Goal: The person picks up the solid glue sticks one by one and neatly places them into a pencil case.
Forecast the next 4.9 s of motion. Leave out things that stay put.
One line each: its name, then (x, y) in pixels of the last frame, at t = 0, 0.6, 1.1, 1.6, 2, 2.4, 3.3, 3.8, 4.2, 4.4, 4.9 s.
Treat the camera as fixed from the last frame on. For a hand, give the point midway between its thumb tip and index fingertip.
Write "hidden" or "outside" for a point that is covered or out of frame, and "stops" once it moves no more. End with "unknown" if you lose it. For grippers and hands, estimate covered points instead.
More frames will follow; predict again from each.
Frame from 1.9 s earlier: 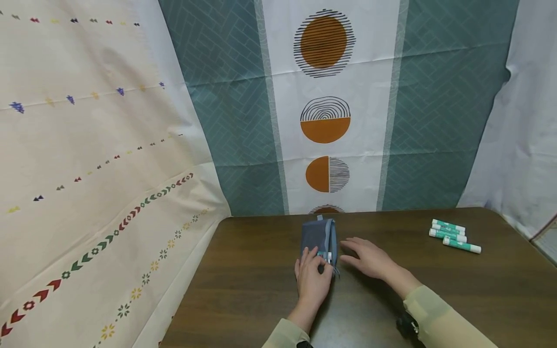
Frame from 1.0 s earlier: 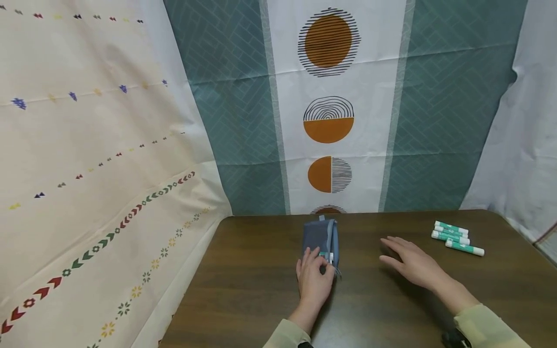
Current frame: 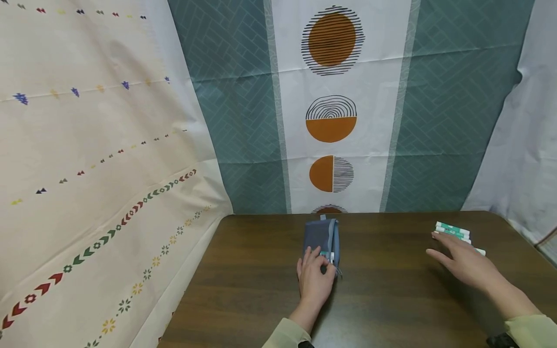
green and white glue stick: (479, 251) (479, 251) (479, 251) (479, 251) (479, 251) (479, 251) (479, 251) (467, 252) stops
right hand: (429, 244) (459, 243) (475, 244) (479, 247) (478, 251) (477, 253) stops

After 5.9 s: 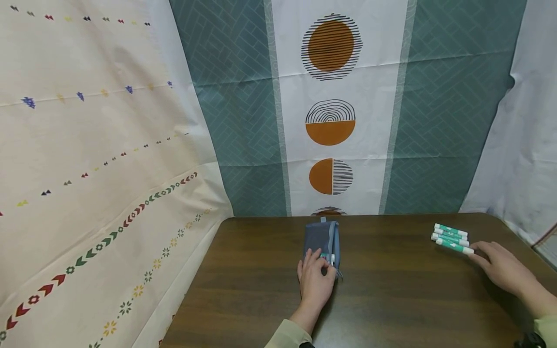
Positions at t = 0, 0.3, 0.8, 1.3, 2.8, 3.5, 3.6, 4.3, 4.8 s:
green and white glue stick: (455, 246) (448, 244) (433, 242) (419, 243) (368, 244) (346, 247) (344, 248) (330, 251) (325, 251)
right hand: (469, 252) (461, 250) (446, 250) (431, 251) (378, 251) (354, 252) (352, 252) (339, 253) (333, 252)

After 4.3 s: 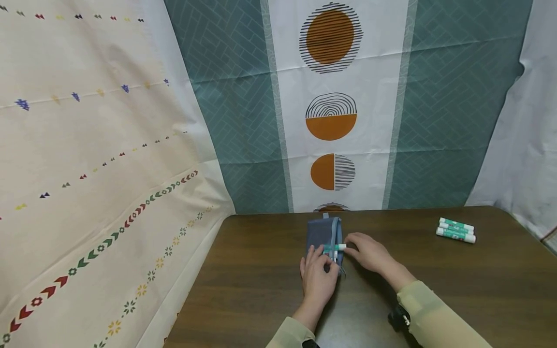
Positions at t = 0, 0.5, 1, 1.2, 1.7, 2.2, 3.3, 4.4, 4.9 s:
right hand: (341, 250) (335, 249) (333, 250) (333, 250) (334, 252) (335, 251) (388, 245) (446, 237) (465, 238)

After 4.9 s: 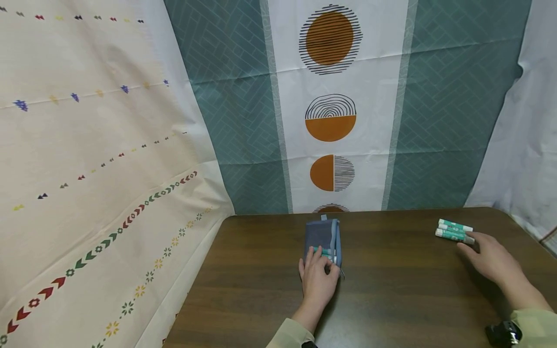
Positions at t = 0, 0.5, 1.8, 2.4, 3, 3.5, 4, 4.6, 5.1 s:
green and white glue stick: (454, 236) (455, 236) (451, 242) (442, 244) (427, 244) (409, 242) (388, 241) (365, 241) (350, 241)
right hand: (464, 239) (470, 241) (466, 252) (457, 251) (441, 249) (422, 246) (402, 246) (376, 245) (361, 245)

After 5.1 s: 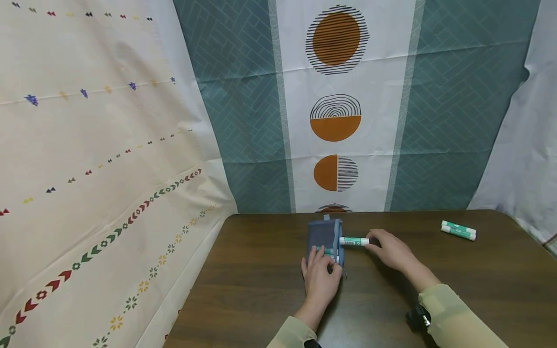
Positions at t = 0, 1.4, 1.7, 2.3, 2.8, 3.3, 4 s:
green and white glue stick: (353, 241) (329, 243) (325, 243) stops
right hand: (365, 245) (339, 246) (336, 246) (336, 245) (336, 245) (338, 245) (349, 240)

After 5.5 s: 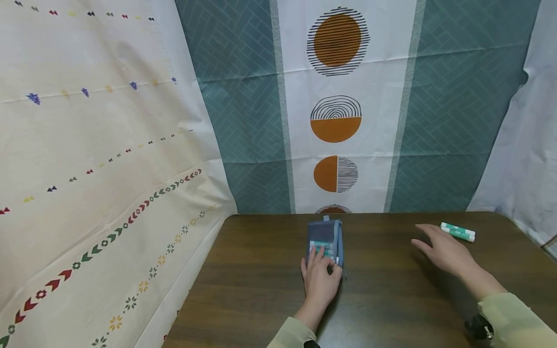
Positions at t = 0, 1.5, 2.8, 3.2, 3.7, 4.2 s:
right hand: (413, 235) (470, 239) (468, 249) stops

